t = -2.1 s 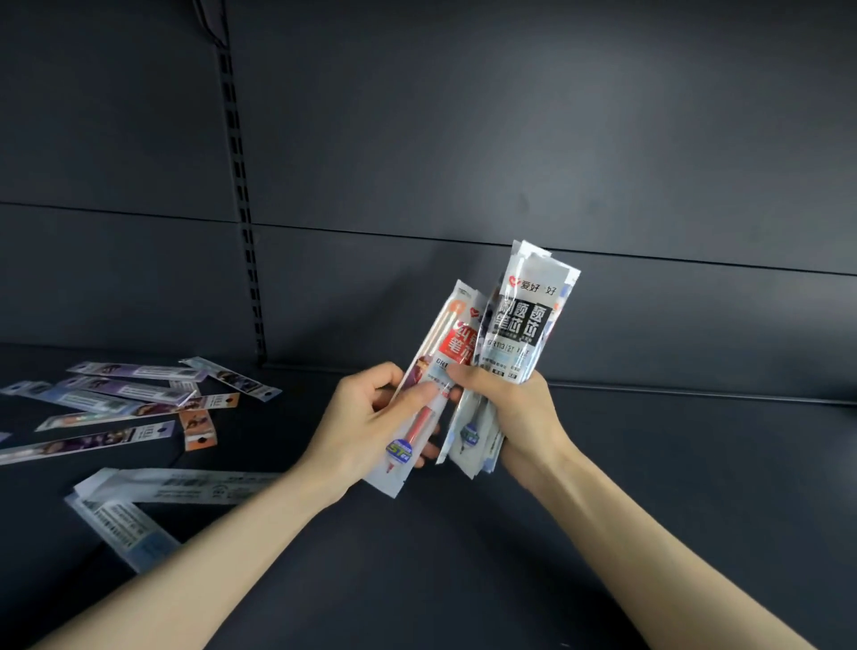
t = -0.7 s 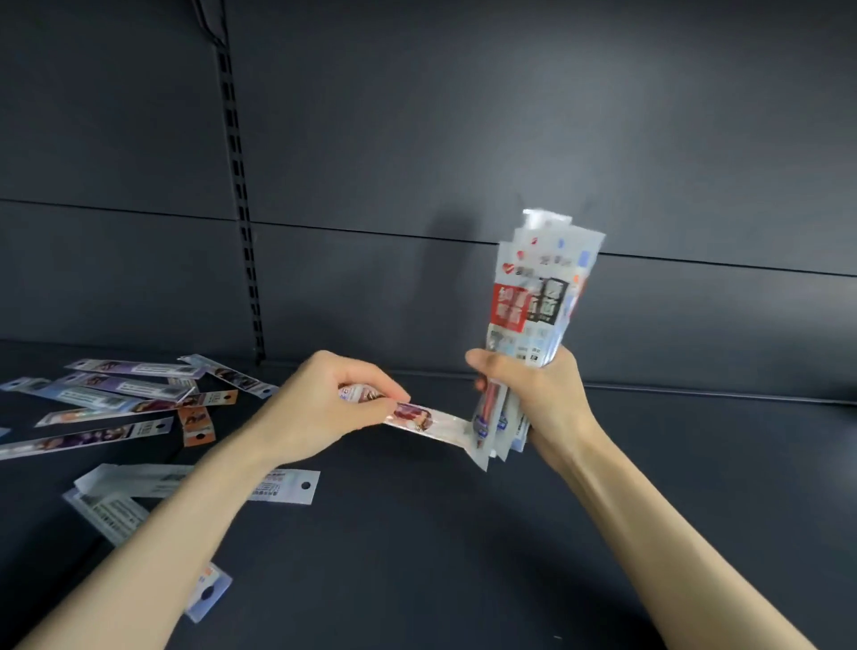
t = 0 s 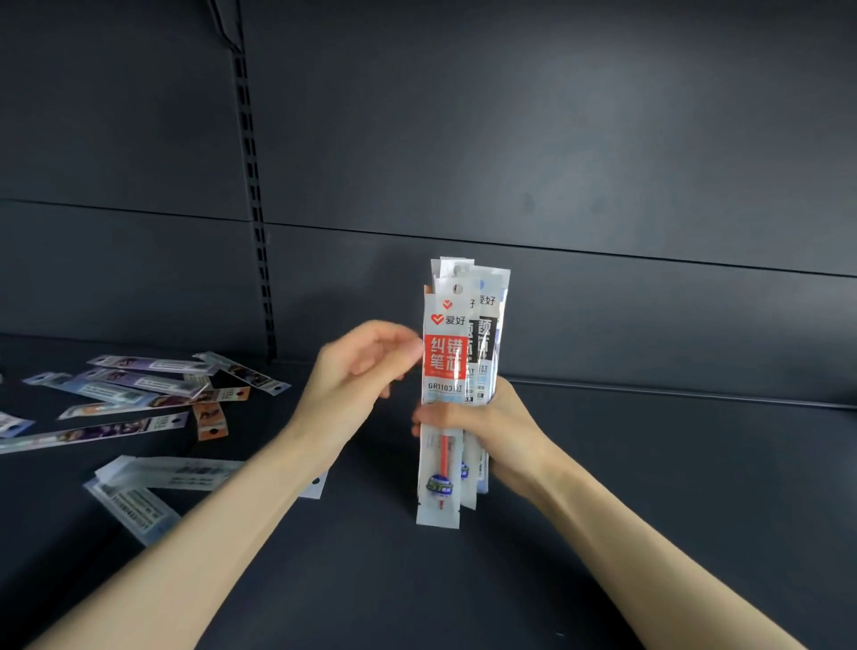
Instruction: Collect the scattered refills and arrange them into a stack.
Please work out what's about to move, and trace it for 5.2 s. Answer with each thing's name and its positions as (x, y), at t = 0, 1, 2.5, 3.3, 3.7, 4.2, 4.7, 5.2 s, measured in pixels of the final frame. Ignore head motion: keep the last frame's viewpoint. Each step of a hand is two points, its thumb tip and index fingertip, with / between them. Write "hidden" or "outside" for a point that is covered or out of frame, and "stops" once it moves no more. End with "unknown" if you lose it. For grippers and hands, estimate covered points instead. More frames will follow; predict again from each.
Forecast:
bundle of refill packs: (462, 382) (431, 378) (263, 350) (302, 334) (393, 397) (444, 397) (431, 390) (407, 406)
bunch of purple and blue refill packs: (134, 379) (134, 379) (153, 371) (120, 374) (200, 470) (273, 421) (234, 402) (249, 412)
left hand: (430, 349)/(427, 340) (472, 371)/(472, 372) (160, 387)/(161, 381) (160, 395)/(173, 386) (262, 469)/(288, 454) (284, 398)/(275, 326) (288, 370)/(282, 365) (308, 367)/(340, 358)
right hand: (418, 417)/(411, 386) (383, 433)/(381, 402) (161, 373)/(167, 346) (184, 381)/(202, 347) (311, 464)/(313, 439) (358, 439)/(376, 415) (339, 431)/(346, 401) (314, 454)/(323, 401)

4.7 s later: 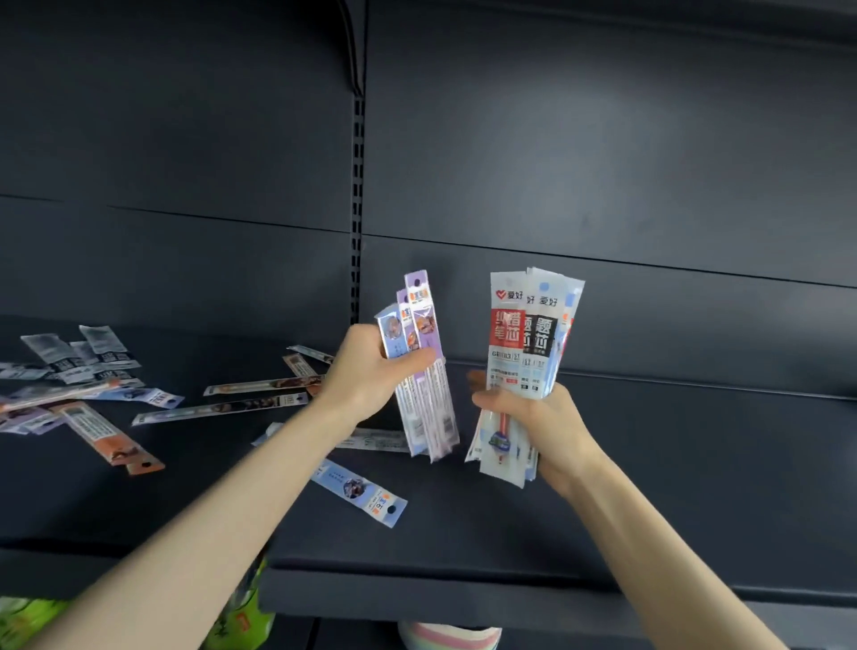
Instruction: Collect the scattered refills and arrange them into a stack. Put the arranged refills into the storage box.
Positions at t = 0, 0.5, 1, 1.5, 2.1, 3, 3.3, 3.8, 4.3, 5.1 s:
bundle of refill packs: (522, 373) (503, 384) (501, 380) (505, 388) (477, 372) (481, 408) (482, 404) (495, 404) stops
bunch of purple and blue refill packs: (419, 369) (448, 371) hidden hidden hidden hidden hidden hidden hidden hidden
white black-label refill pack: (368, 440) (368, 440) (368, 440) (368, 440) (368, 440) (368, 440) (368, 440) (368, 440) (288, 454) (280, 315)
blue cartoon refill pack: (335, 478) (335, 478) (335, 478) (335, 478) (335, 478) (335, 478) (335, 478) (335, 478) (322, 415) (304, 327)
left hand: (434, 350)/(437, 344) (469, 344)/(483, 339) (537, 369)/(536, 335) (546, 375)/(549, 364) (480, 361)/(467, 344) (474, 373)/(465, 353) (453, 375)/(451, 365) (329, 469)/(340, 424) (254, 455)/(264, 446) (246, 340)/(261, 348)
right hand: (473, 397)/(476, 375) (460, 413)/(456, 375) (468, 435)/(457, 398) (468, 436)/(464, 408) (472, 362)/(475, 355) (483, 371)/(485, 360) (493, 363)/(496, 353) (391, 420)/(384, 413) (291, 461)/(293, 454) (290, 311)/(271, 312)

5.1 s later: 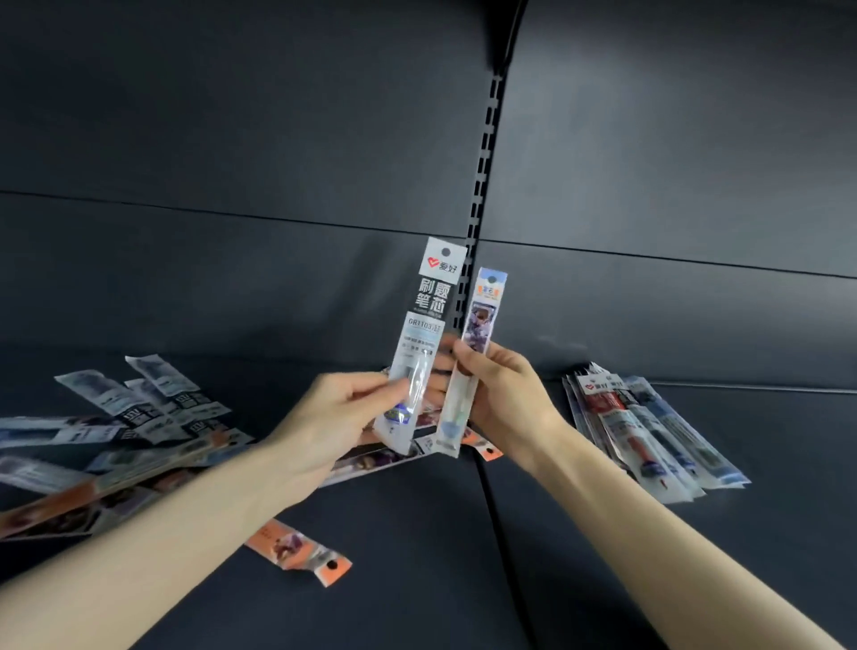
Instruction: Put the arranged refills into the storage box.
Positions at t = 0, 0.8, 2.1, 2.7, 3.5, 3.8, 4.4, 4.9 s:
white black-label refill pack: (420, 344) (508, 360) (495, 358) (495, 323) (468, 340) (477, 324) (498, 329) (494, 341)
blue cartoon refill pack: hidden (435, 382) (410, 291) (359, 308) (439, 349) (453, 347) hidden hidden
orange-top cartoon refill pack: (405, 423) (405, 423) (389, 348) (335, 350) (396, 367) (429, 368) (463, 344) hidden
orange refill pack: (475, 444) (475, 444) (423, 324) (465, 341) (448, 378) (439, 314) hidden hidden
purple cartoon refill pack: (375, 460) (375, 460) (375, 460) (375, 460) (375, 460) (375, 460) (364, 420) (438, 376)
left hand: (408, 383)/(425, 391) (415, 373)/(417, 358) (413, 329)/(414, 333) (351, 308)/(370, 331) (391, 349)/(404, 347) (389, 367)/(386, 373) (377, 429)/(370, 409) (396, 401)/(386, 374)
right hand: (452, 342)/(429, 344) (480, 337)/(464, 344) (451, 337)/(447, 356) (452, 325)/(439, 333) (408, 346)/(404, 366) (412, 370)/(403, 366) (432, 341)/(447, 369) (427, 334)/(421, 352)

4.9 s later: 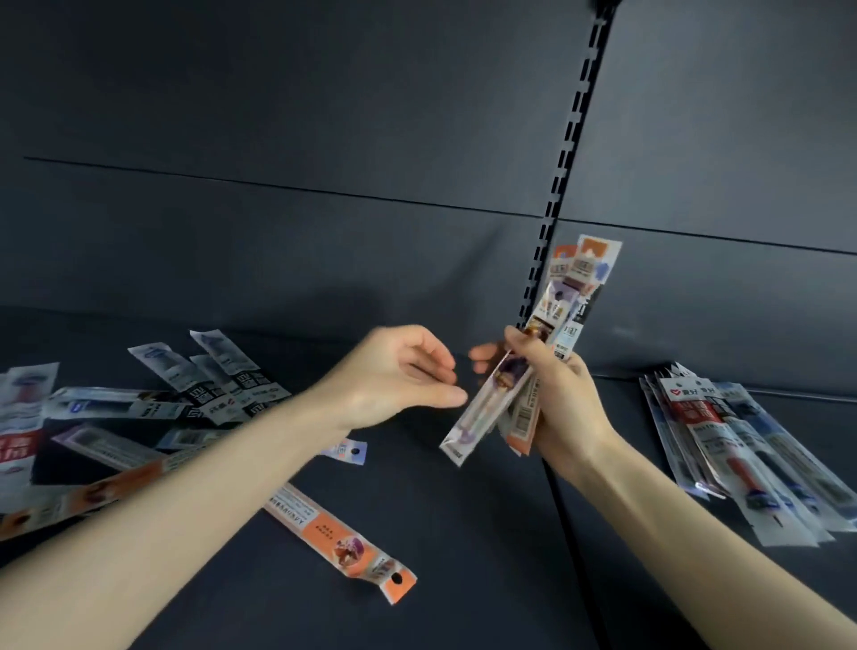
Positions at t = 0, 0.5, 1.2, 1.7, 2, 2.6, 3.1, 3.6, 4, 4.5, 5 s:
white black-label refill pack: (569, 335) (401, 301) (283, 291) (281, 271) (325, 285) (476, 432) (546, 423) (552, 424) (552, 415) (549, 418) (561, 417)
purple cartoon refill pack: (509, 375) (292, 342) (128, 297) (88, 258) hidden hidden hidden hidden hidden hidden hidden
white black-label refill pack: (188, 381) (179, 380) (170, 378) (151, 249) (142, 294) (325, 555) (446, 524) (451, 520) (454, 508) stops
orange refill pack: (328, 536) (328, 536) (328, 536) (328, 536) (328, 536) (328, 536) (328, 536) (350, 488) (335, 498) (360, 506) (382, 381)
orange refill pack: (100, 493) (100, 493) (100, 493) (100, 493) (100, 493) (100, 493) (100, 493) (198, 477) (267, 465) (338, 487) (346, 384)
blue cartoon refill pack: (341, 450) (341, 450) (341, 450) (341, 450) (341, 450) (341, 450) (341, 450) (361, 452) (351, 461) (371, 477) (377, 433)
left hand: (463, 401)/(452, 369) (247, 385)/(259, 361) (216, 370)/(235, 362) (204, 265)/(234, 288) (233, 347)/(246, 308) (338, 564)/(327, 529) (336, 529)/(329, 424) (342, 486)/(333, 478) (307, 483)/(313, 448) (330, 507)/(357, 460) (359, 392)/(342, 400)
right hand: (500, 328)/(492, 348) (333, 316)/(324, 331) (239, 310)/(241, 326) (221, 273)/(255, 308) (263, 287)/(256, 317) (337, 481)/(337, 492) (424, 452)/(429, 483) (426, 460)/(447, 485) (428, 459)/(437, 475) (425, 463)/(437, 479) (432, 447)/(435, 476)

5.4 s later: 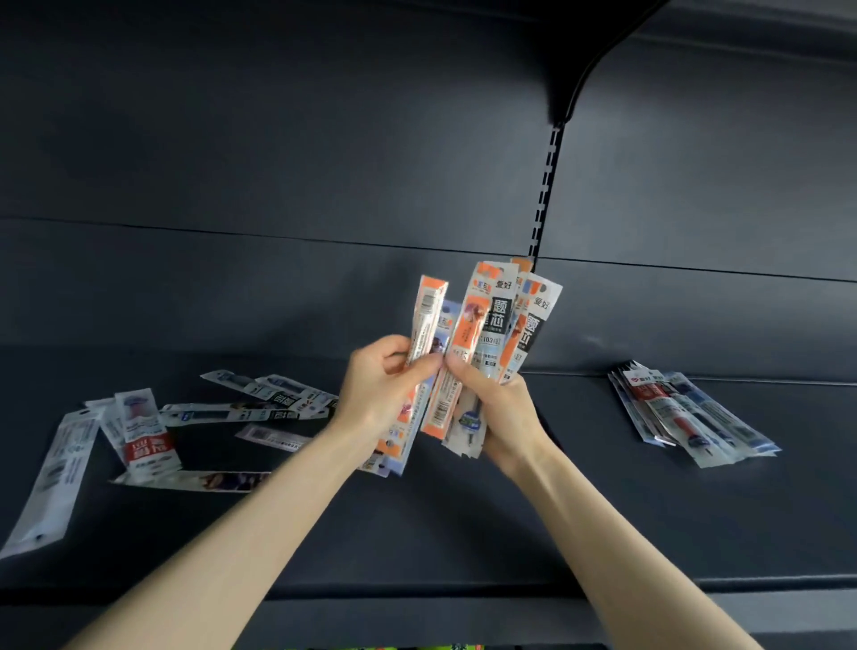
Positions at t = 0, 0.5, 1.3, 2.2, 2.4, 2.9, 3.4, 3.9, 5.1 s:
orange refill pack: (462, 348) (433, 358) (526, 356) (463, 365) (458, 361) (465, 367) (448, 368) (382, 340) (293, 325)
orange refill pack: (415, 362) (394, 361) (423, 364) (419, 407) (416, 405) (436, 395) (424, 397) (356, 353) (249, 338)
blue cartoon refill pack: (426, 389) (423, 404) (496, 370) hidden hidden hidden hidden hidden hidden
bunch of white refill packs: (139, 433) (139, 433) (139, 433) (139, 433) (139, 433) (139, 433) (139, 433) (139, 433) (106, 395)
left hand: (440, 354)/(437, 348) (419, 346)/(421, 346) (389, 367)/(384, 351) (459, 369)/(454, 365) (473, 381)/(470, 370) (479, 369)/(476, 360) (473, 376)/(469, 376) (253, 410)/(249, 389) (160, 399)/(162, 406)
right hand: (449, 359)/(438, 348) (407, 396)/(399, 381) (461, 362)/(471, 367) (418, 427)/(401, 416) (407, 441)/(392, 413) (419, 432)/(408, 417) (397, 425)/(401, 429) (328, 367)/(353, 388) (221, 351)/(236, 363)

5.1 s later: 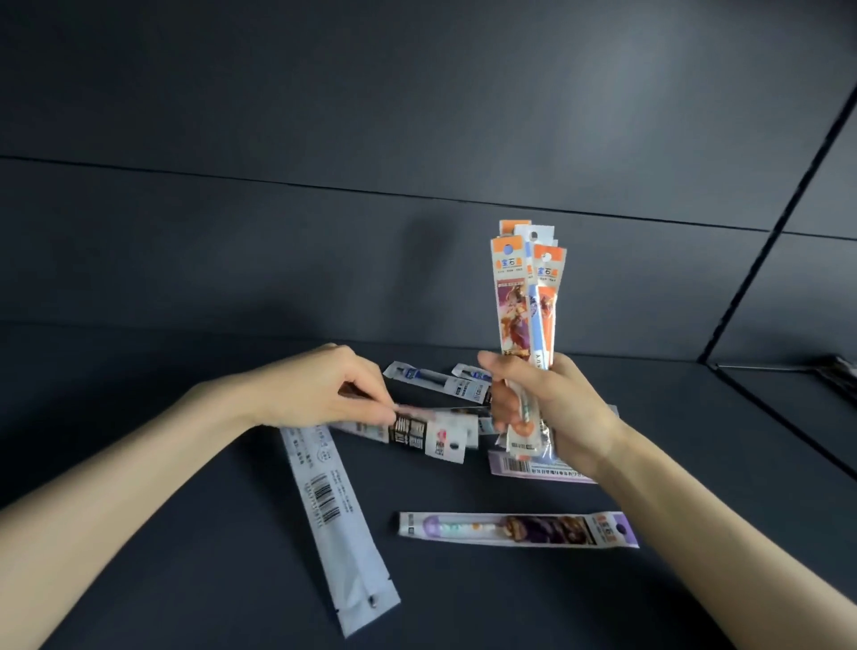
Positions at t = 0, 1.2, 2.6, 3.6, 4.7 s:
bunch of white refill packs: (382, 425) outside outside hidden hidden
purple cartoon refill pack: (517, 529) (517, 529) (582, 522) (742, 452) hidden
purple cartoon refill pack: (549, 468) (549, 468) (549, 468) (626, 389) hidden
left hand: (400, 417)/(403, 425) (836, 412)/(764, 354) (589, 527)/(580, 516) (789, 443)/(706, 450) (500, 438)/(467, 364)
right hand: (478, 358)/(501, 375) (737, 500)/(729, 470) (710, 471)/(748, 495) (699, 528)/(691, 477) (561, 395)/(574, 396)

